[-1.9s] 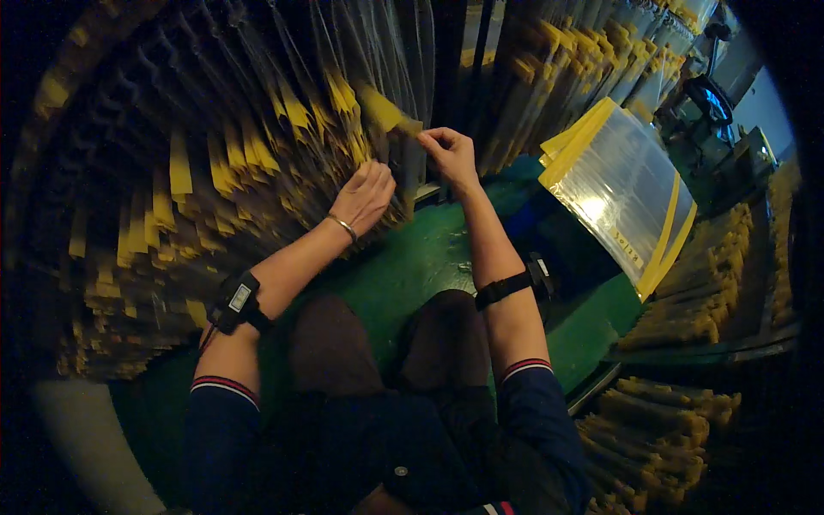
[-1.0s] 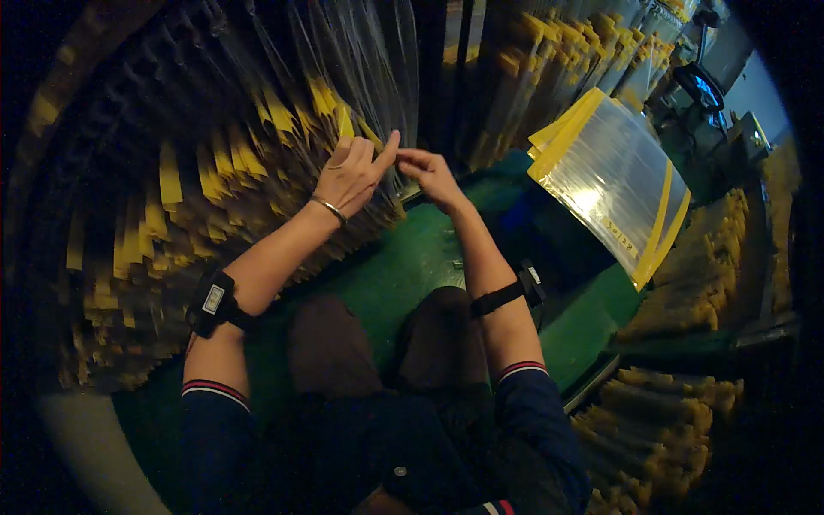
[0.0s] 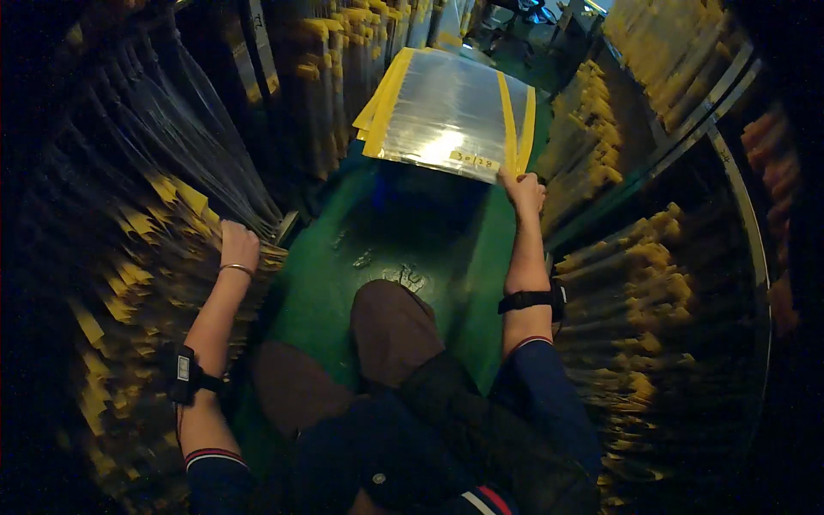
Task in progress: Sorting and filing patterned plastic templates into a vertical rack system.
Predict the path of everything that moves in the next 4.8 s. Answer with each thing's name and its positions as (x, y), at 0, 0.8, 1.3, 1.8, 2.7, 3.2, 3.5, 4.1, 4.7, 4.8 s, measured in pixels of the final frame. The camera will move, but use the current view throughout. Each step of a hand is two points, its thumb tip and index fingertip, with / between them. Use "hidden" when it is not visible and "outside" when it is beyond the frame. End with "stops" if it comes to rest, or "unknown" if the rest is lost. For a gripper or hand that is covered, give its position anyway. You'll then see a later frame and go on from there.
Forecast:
shiny clear template with yellow edges: (447, 113) (487, 157) (365, 248) (291, 213) hidden hidden hidden hidden hidden hidden
hanging plastic sleeves with yellow tabs: (193, 202) (195, 190) (191, 197) (191, 201) (192, 208) (187, 192) (187, 192) (190, 176) (209, 165) (210, 163)
left hand: (249, 239)/(243, 236) (263, 253)/(253, 247) (254, 260)/(248, 249) (252, 264)/(248, 250) (247, 264)/(244, 245) (253, 262)/(254, 242) (259, 266)/(262, 249) (241, 253)/(242, 243) (237, 260)/(231, 245) (235, 260)/(228, 250)
right hand: (504, 172)/(524, 181) (541, 217)/(550, 204) (485, 227)/(481, 205) (374, 224)/(367, 187) (256, 252)/(245, 237) (495, 179)/(501, 170) (368, 187)/(363, 174) (225, 200)/(225, 187) (246, 185)/(249, 179) (247, 181)/(251, 175)

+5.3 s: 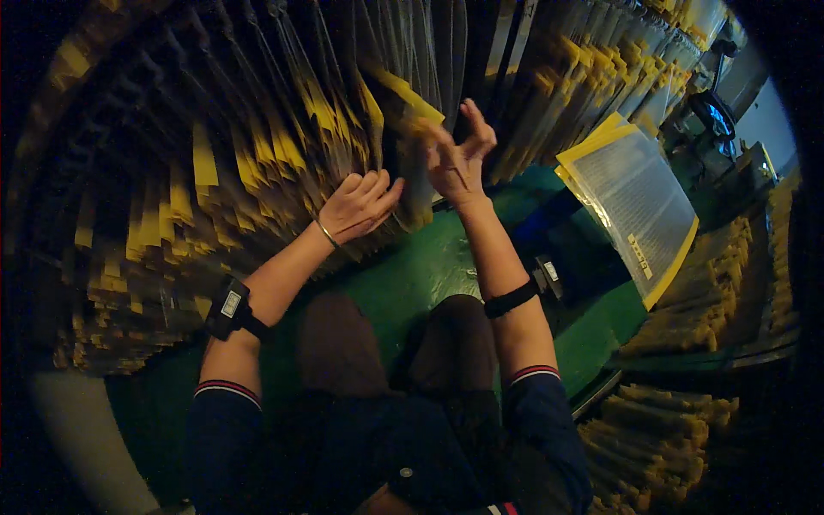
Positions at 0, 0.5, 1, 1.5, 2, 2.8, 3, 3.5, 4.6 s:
hanging plastic sleeves with yellow tabs: (415, 109) (416, 101) (416, 110) (422, 107) (423, 109) (421, 108) (425, 106) (424, 104) (433, 96)
left hand: (389, 202)/(396, 187) (388, 204)/(394, 179) (390, 195)/(388, 186) (386, 195)/(386, 189) (386, 196)/(417, 175) (387, 199)/(390, 180) (387, 199)/(388, 182) (386, 200)/(392, 182) (399, 174)/(394, 158)
right hand: (430, 140)/(433, 127) (421, 137)/(419, 118) (428, 143)/(428, 108) (431, 141)/(430, 105) (423, 150)/(432, 114) (430, 145)/(414, 125) (433, 146)/(415, 131) (436, 145)/(420, 119) (448, 142)/(441, 110)

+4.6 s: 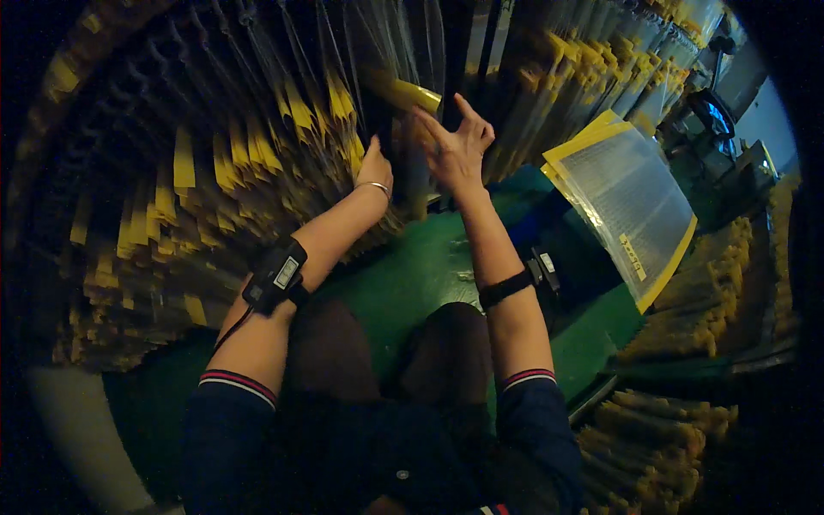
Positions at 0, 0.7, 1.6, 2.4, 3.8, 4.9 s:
grey fine-patterned template with yellow edges: (628, 209) (628, 209) (628, 209) (628, 209) (540, 343) (539, 200)
hanging plastic sleeves with yellow tabs: (409, 97) (393, 112) (402, 111) (382, 132) stops
left hand: (384, 176)/(380, 161) (417, 140)/(380, 113) (376, 172)/(370, 161) (393, 204)/(390, 197) (396, 213)/(400, 196) (402, 214)/(411, 199)
right hand: (429, 142)/(421, 110) (423, 159)/(425, 145) (433, 146)/(438, 139) (646, 298)/(657, 316) (602, 403)/(620, 367) (504, 275)/(522, 252)

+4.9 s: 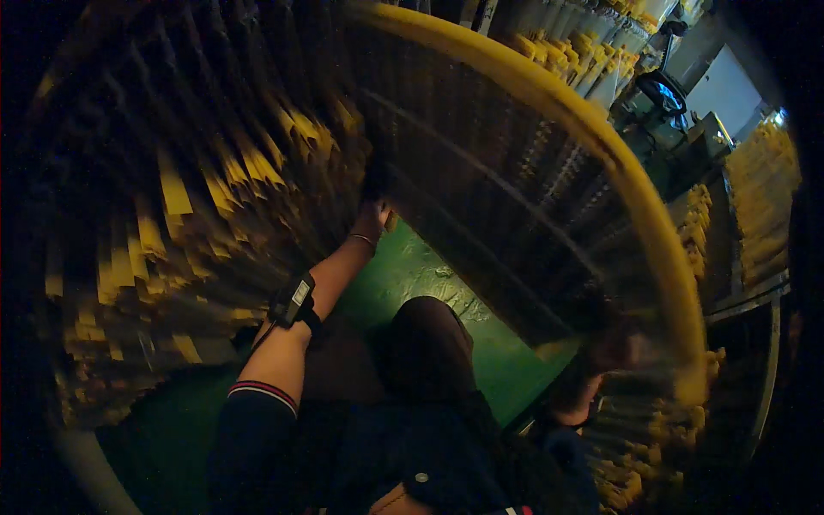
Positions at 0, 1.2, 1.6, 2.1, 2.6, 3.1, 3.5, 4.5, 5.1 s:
grey fine-patterned template with yellow edges: (528, 193) (363, 190) hidden hidden hidden hidden hidden hidden hidden
circle-patterned template with yellow edges: (589, 178) (589, 178) (589, 178) (588, 176) (667, 209) (790, 192) hidden hidden hidden
left hand: (378, 218)/(385, 202) (359, 236)/(360, 222) (361, 239)/(362, 226) (362, 236)/(361, 226) (453, 284)/(452, 267) (749, 161)/(734, 59) unknown
right hand: (500, 265)/(515, 242) (387, 222)/(387, 211) (624, 267)/(618, 264) (627, 245)/(626, 240) (711, 203)/(702, 192) unknown

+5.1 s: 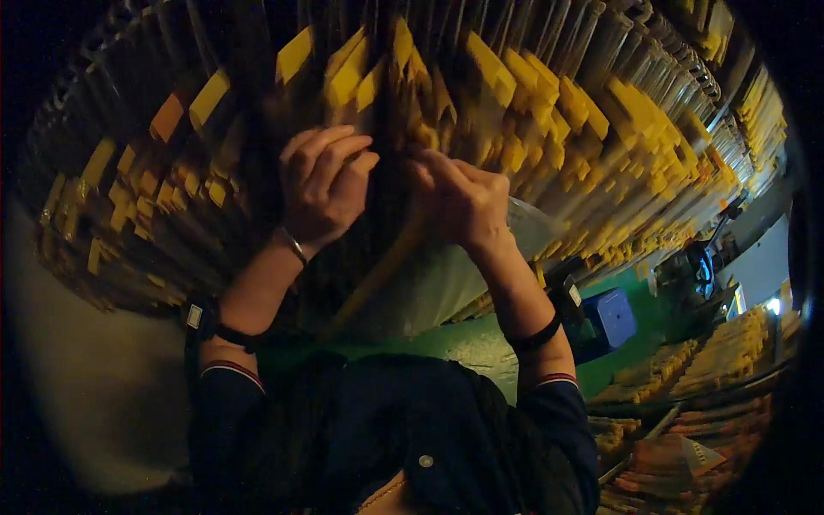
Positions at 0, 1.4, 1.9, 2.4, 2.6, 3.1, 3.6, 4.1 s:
circle-patterned template with yellow edges: (431, 273) (403, 288) (392, 289) (407, 281) (404, 280) (399, 283) (401, 288) (408, 281)
bunch of hanging yellow-edged sleeves: (350, 80) (357, 89) (364, 87) (375, 91) (378, 87) (357, 89) (377, 102) (368, 100)
left hand: (362, 160)/(370, 154) (367, 180)/(374, 160) (369, 178)/(386, 168) (372, 170)/(372, 161) (370, 168)/(370, 154) (365, 174)/(371, 146) (389, 193)/(403, 178) (369, 190)/(371, 188)
right hand: (425, 172)/(422, 156) (407, 193)/(412, 178) (437, 193)/(439, 180) (454, 189)/(452, 179) (455, 192)/(455, 178) (445, 186)/(452, 164) (440, 189)/(430, 168) (444, 189)/(444, 174)

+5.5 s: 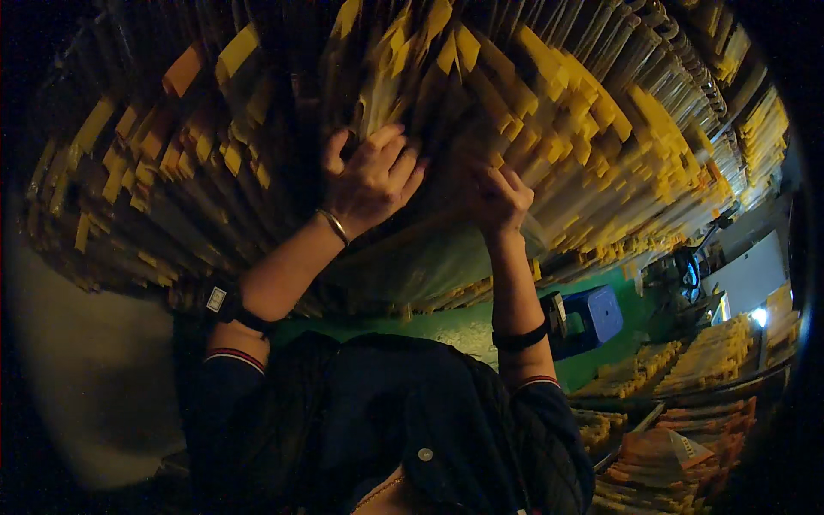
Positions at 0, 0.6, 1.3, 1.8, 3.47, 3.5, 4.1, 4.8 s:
bunch of hanging yellow-edged sleeves: (386, 71) (391, 72) (397, 63) (401, 62) (391, 66) (392, 66) (393, 64) (409, 96)
left hand: (415, 166)/(410, 155) (413, 164)/(414, 156) (412, 145)/(454, 95) (409, 162)/(415, 147) (419, 163)/(415, 149) (416, 161)/(414, 148) (393, 151)/(401, 137) (389, 222)/(385, 216)
right hand: (466, 172)/(472, 161) (454, 168)/(466, 160) (456, 161)/(465, 158) (457, 163)/(450, 138) (447, 181)/(477, 145) (446, 182)/(477, 146) (448, 182)/(472, 144) (463, 185)/(497, 145)

